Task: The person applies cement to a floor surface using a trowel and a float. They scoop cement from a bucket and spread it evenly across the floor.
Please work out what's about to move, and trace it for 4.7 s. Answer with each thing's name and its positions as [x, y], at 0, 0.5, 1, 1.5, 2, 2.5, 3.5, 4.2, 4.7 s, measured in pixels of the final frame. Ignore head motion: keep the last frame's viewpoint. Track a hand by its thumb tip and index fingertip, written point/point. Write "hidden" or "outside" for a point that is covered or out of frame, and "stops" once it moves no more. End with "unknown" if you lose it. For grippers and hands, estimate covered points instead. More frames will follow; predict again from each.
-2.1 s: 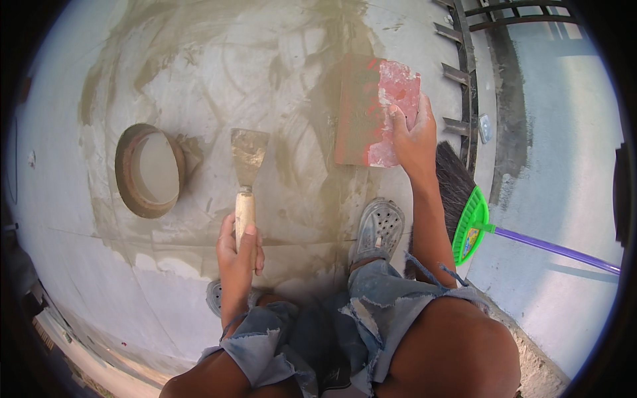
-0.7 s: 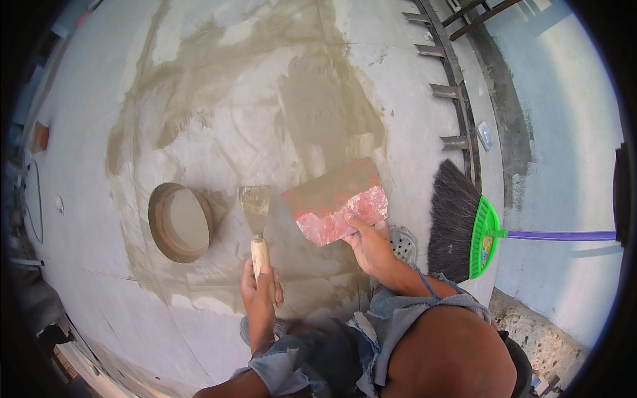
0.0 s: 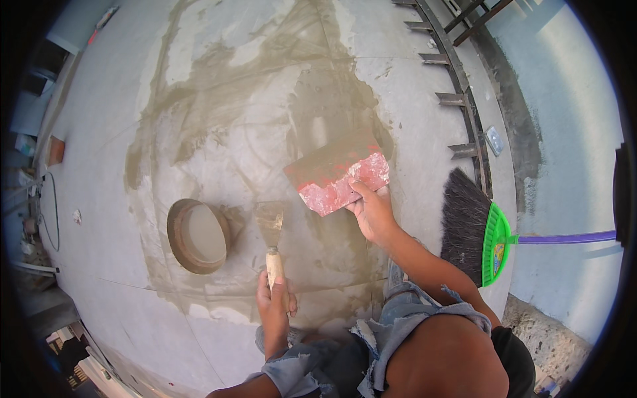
metal putty knife with wooden handle: [272, 249] [271, 251] [278, 248] [281, 246] [281, 244] [285, 243] [287, 243] stops
red plastic cement float: [338, 172] [395, 152] [387, 102] [370, 100] [392, 187] [391, 220] [385, 219] [398, 191] [371, 103]
left hand: [278, 276]/[279, 271] [278, 276]/[279, 270] [283, 274]/[283, 268] [285, 272]/[286, 265] [283, 271]/[285, 266] [288, 271]/[290, 264] stops
right hand: [352, 177]/[352, 167] [407, 141]/[417, 130] [392, 84]/[411, 68] [376, 79]/[393, 62] [407, 172]/[414, 160] [410, 217]/[419, 205] [407, 215]/[415, 203] [409, 205]/[418, 192] [385, 127]/[387, 116]

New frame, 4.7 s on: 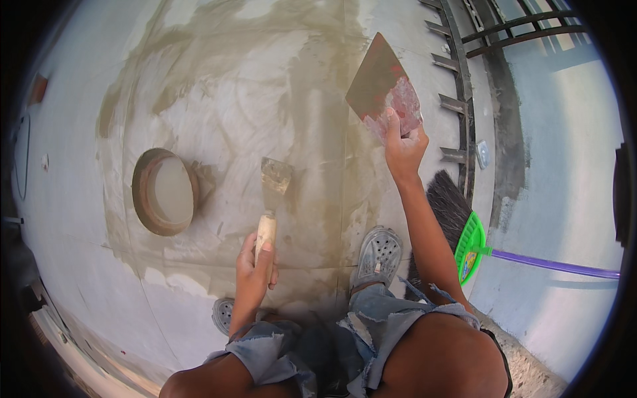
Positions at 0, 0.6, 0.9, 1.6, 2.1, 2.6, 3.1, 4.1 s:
red plastic cement float: [383, 88] [393, 81] [388, 77] [388, 71] [390, 68] [368, 74] [325, 94] [326, 93]
right hand: [392, 114]/[395, 104] [395, 106]/[400, 95] [394, 99]/[398, 89] [395, 90]/[400, 83] [394, 87]/[398, 81] [371, 105]/[375, 94] [331, 130]/[335, 113] [329, 129]/[335, 109]

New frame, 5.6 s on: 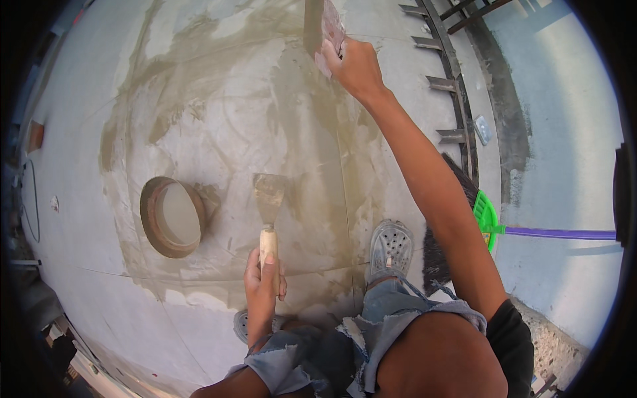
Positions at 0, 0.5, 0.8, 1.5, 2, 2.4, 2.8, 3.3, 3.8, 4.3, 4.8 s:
metal putty knife with wooden handle: [268, 227] [269, 223] [271, 223] [271, 222] [274, 222] [269, 224] [268, 225] [254, 223] [237, 239] [236, 268] [255, 264]
red plastic cement float: [323, 30] [326, 26] [340, 12] [332, 15] [365, 34] [390, 52] [399, 77] [287, 63] [292, 97] [331, 108] [416, 121]
left hand: [268, 254]/[273, 248] [270, 250]/[275, 246] [271, 249]/[276, 246] [270, 249]/[276, 246] [272, 250]/[276, 242] [269, 252]/[272, 243] [269, 252]/[275, 247] [255, 254]/[263, 246] [239, 267]/[247, 257] [238, 293]/[247, 283] [253, 291]/[263, 275]
right hand: [325, 45]/[335, 53] [326, 47]/[337, 53] [338, 26]/[348, 35] [335, 28]/[347, 35] [367, 48]/[376, 56] [390, 73]/[394, 79] [404, 96]/[406, 97] [306, 53]/[298, 48] [331, 80]/[305, 79] [365, 110]/[350, 94] [419, 108]/[422, 87]

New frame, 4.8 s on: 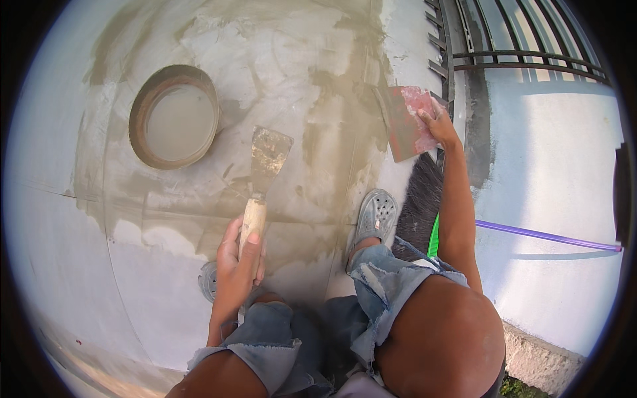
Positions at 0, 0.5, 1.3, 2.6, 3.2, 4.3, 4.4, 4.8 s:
metal putty knife with wooden handle: [258, 197] [278, 182] [252, 232] [238, 222] stops
red plastic cement float: [410, 121] [412, 131] [388, 161] [319, 126] [392, 166] [333, 220] stops
left hand: [254, 228]/[257, 216] [268, 213]/[268, 203] [256, 255]/[247, 241] [249, 245]/[236, 230] [251, 249]/[237, 233] [247, 247]/[234, 233] stops
right hand: [418, 111]/[423, 97] [423, 121]/[429, 107] [405, 157]/[414, 144] [338, 116]/[348, 93] [415, 169]/[421, 154] [349, 250]/[351, 225] [350, 251]/[353, 225] [352, 249]/[357, 217]

